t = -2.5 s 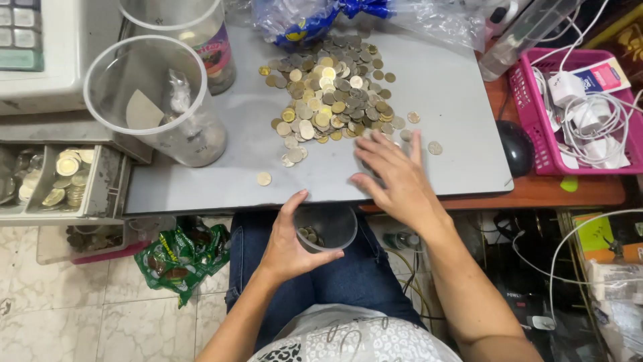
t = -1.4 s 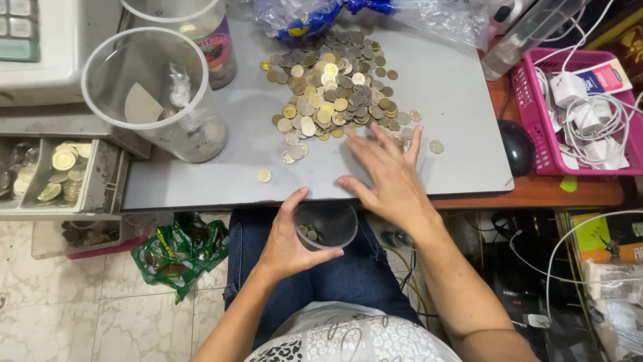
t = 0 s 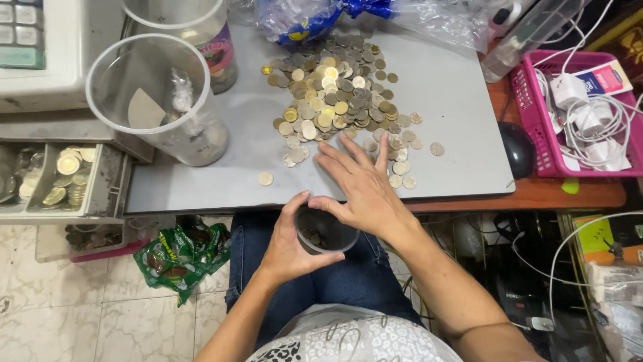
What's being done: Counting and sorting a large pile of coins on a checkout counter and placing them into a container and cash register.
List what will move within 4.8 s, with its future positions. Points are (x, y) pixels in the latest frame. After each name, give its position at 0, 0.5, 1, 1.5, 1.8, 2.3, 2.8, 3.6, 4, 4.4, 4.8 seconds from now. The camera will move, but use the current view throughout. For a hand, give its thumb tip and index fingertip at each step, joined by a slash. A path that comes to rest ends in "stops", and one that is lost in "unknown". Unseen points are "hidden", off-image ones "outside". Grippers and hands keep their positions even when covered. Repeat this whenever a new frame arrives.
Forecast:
right hand: (306, 205)/(317, 159) (358, 192)/(374, 156) (333, 198)/(342, 153) (304, 168)/(318, 112) (318, 198)/(317, 150) (326, 244)/(317, 206) (316, 219)/(309, 177) (342, 151)/(354, 130) (330, 174)/(342, 145) (318, 201)/(320, 159) (318, 207)/(316, 170)

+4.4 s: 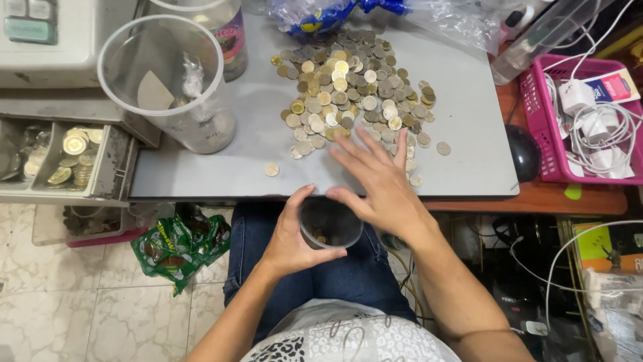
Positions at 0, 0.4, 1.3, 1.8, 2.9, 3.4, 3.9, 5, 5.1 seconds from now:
right hand: (326, 195)/(329, 153) (326, 201)/(326, 164) (331, 184)/(338, 145) (331, 176)/(340, 129) (331, 162)/(345, 117) (329, 160)/(344, 119) (306, 190)/(305, 140) (313, 171)/(324, 126) (317, 176)/(325, 138)

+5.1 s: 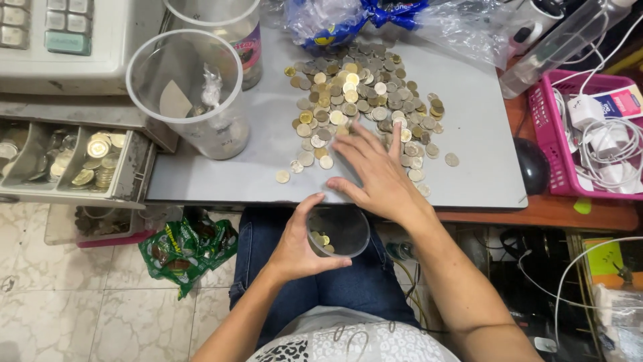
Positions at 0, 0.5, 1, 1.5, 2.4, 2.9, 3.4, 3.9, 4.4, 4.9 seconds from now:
small clear plastic cup: (337, 230) (337, 230) (326, 228) (326, 227) (323, 230) (298, 224) (292, 228) (296, 227) (298, 226) (307, 230)
left hand: (346, 264)/(321, 194) (346, 265)/(322, 194) (338, 261)/(301, 187) (340, 258)/(303, 190) (337, 264)/(298, 187) (315, 252)/(266, 184) (315, 254)/(269, 186) (316, 255)/(269, 187) (316, 254)/(269, 186) (327, 261)/(278, 188)
right hand: (326, 183)/(334, 147) (348, 191)/(342, 168) (325, 198)/(329, 155) (308, 192)/(306, 151) (298, 185)/(290, 158) (293, 170)/(292, 137) (298, 216)/(297, 186) (309, 222)/(304, 192) (272, 174)/(287, 138) (314, 219)/(310, 181)

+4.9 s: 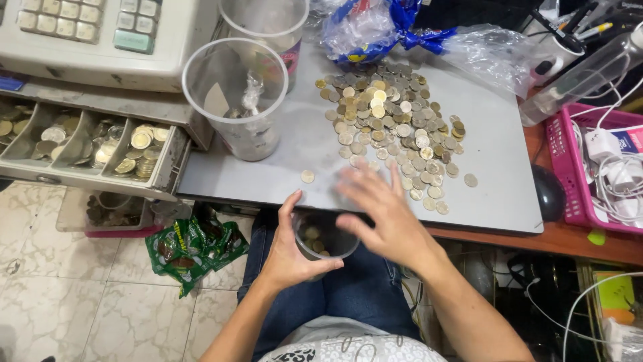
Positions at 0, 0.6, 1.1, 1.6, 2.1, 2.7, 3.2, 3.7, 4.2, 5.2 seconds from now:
small clear plastic cup: (325, 234) (330, 235) (345, 238) (353, 241) stops
left hand: (341, 267)/(300, 191) (345, 269)/(305, 193) (358, 272)/(325, 191) (363, 275)/(334, 193) (364, 274)/(339, 195) (362, 272)/(340, 197) stops
right hand: (335, 224)/(333, 187) (308, 188)/(305, 150) (352, 184)/(358, 155) (358, 195)/(352, 173) (353, 204)/(352, 155) (359, 252)/(349, 209) (354, 231)/(371, 179) (355, 239)/(362, 194) (347, 212)/(343, 177) (328, 177)/(339, 131)

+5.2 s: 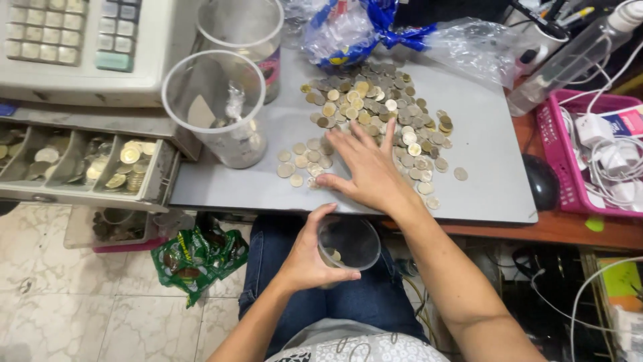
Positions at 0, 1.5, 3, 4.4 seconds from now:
small clear plastic cup: (348, 242) (347, 243) (362, 246) (363, 246)
left hand: (356, 278)/(333, 204) (360, 277)/(336, 205) (369, 280)/(345, 205) (373, 281)/(350, 204)
right hand: (316, 181)/(325, 136) (354, 267)/(350, 208) (395, 223)/(408, 179) (413, 211)/(392, 203)

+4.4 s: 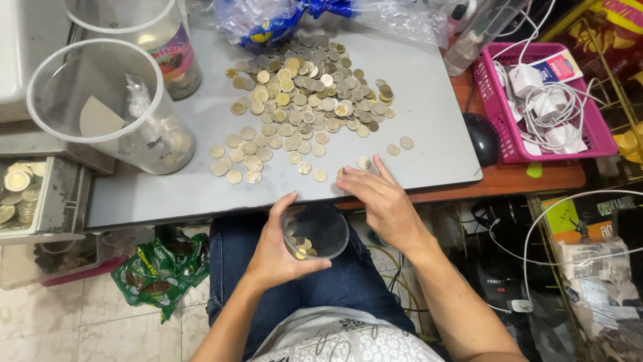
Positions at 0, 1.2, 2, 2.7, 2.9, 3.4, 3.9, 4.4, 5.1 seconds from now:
shiny gold coin: hidden hidden (380, 155) (331, 212) (318, 227) hidden hidden hidden hidden
dark bronze coin: hidden hidden (397, 139) (387, 149) hidden hidden hidden hidden hidden
dark bronze coin: hidden hidden (372, 126) (372, 126) (372, 126) (385, 157) hidden hidden hidden
right hand: (359, 189)/(336, 183) (399, 122)/(400, 97) (335, 237)/(334, 199) (368, 193)/(382, 153) (349, 216)/(348, 167) (372, 186)/(392, 146) (364, 182)/(382, 139) (353, 153)/(376, 102) (335, 238)/(337, 184)

